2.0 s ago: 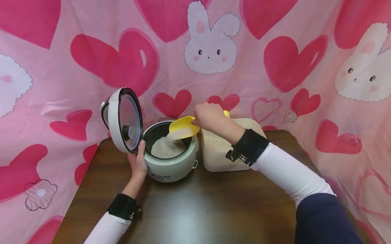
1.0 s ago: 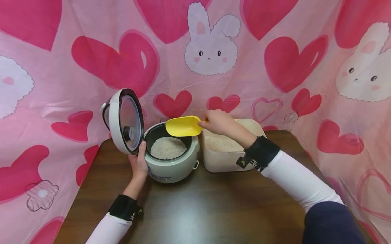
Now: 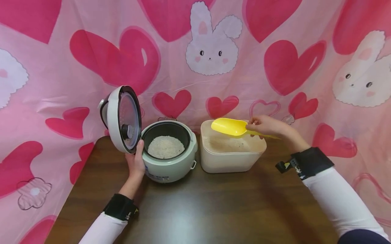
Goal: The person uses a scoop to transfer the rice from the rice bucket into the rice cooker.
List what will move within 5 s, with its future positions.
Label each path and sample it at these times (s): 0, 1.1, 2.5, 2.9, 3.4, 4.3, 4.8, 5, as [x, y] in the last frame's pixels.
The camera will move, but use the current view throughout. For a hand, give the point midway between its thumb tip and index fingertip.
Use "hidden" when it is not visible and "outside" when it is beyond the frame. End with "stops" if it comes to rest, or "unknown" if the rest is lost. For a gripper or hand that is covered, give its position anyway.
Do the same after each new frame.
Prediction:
yellow plastic scoop: [235, 127] [242, 141] [226, 144] [224, 144] [229, 140] [235, 134] [217, 132] [209, 130]
right hand: [248, 129] [250, 144] [234, 144] [232, 143] [239, 139] [246, 133] [228, 131] [221, 130]

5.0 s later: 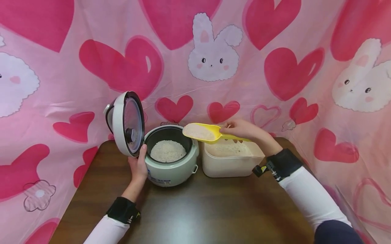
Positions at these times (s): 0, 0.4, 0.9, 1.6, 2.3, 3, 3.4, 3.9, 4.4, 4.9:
yellow plastic scoop: [210, 134] [196, 133] [192, 131] [188, 127] [189, 127] [202, 126] [222, 127] [240, 141] [244, 145] [243, 147]
right hand: [222, 134] [208, 131] [201, 129] [197, 126] [199, 127] [216, 131] [235, 134] [252, 142] [254, 146] [251, 147]

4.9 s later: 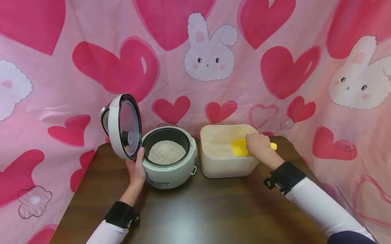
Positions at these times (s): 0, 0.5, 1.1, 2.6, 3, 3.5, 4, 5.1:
yellow plastic scoop: [241, 147] [237, 147] [230, 149] [225, 148] [229, 148] [232, 142] [226, 139] [189, 136]
right hand: [249, 147] [244, 147] [239, 150] [233, 148] [239, 147] [244, 144] [237, 141] [200, 136]

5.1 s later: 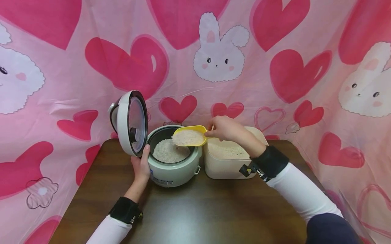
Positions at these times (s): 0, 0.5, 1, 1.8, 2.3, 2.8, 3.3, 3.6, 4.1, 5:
yellow plastic scoop: [195, 136] [193, 134] [191, 130] [189, 129] [211, 129] [233, 137] [246, 144] [249, 145] [247, 148] [237, 151]
right hand: [206, 136] [204, 134] [201, 131] [202, 133] [222, 135] [245, 142] [258, 146] [258, 146] [255, 149] [245, 153]

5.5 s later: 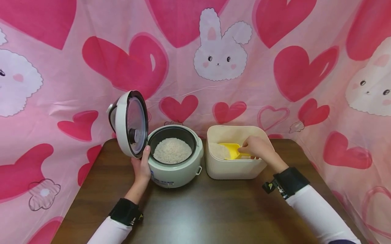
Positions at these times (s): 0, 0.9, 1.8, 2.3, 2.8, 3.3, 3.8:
yellow plastic scoop: [233, 150] [232, 149] [239, 142] [232, 139] [208, 136] [195, 134] [191, 132]
right hand: [241, 153] [242, 149] [252, 146] [245, 143] [219, 136] [206, 134] [202, 130]

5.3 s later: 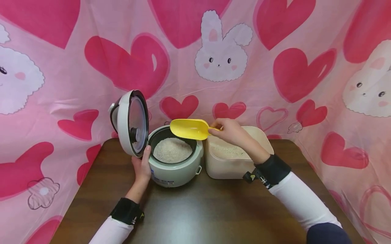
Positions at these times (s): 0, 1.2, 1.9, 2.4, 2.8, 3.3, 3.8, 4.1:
yellow plastic scoop: [195, 129] [244, 143] [247, 149] [242, 151] [238, 151] [233, 151] stops
right hand: [210, 131] [258, 145] [256, 148] [250, 151] [247, 153] [242, 153] [237, 153] [241, 150]

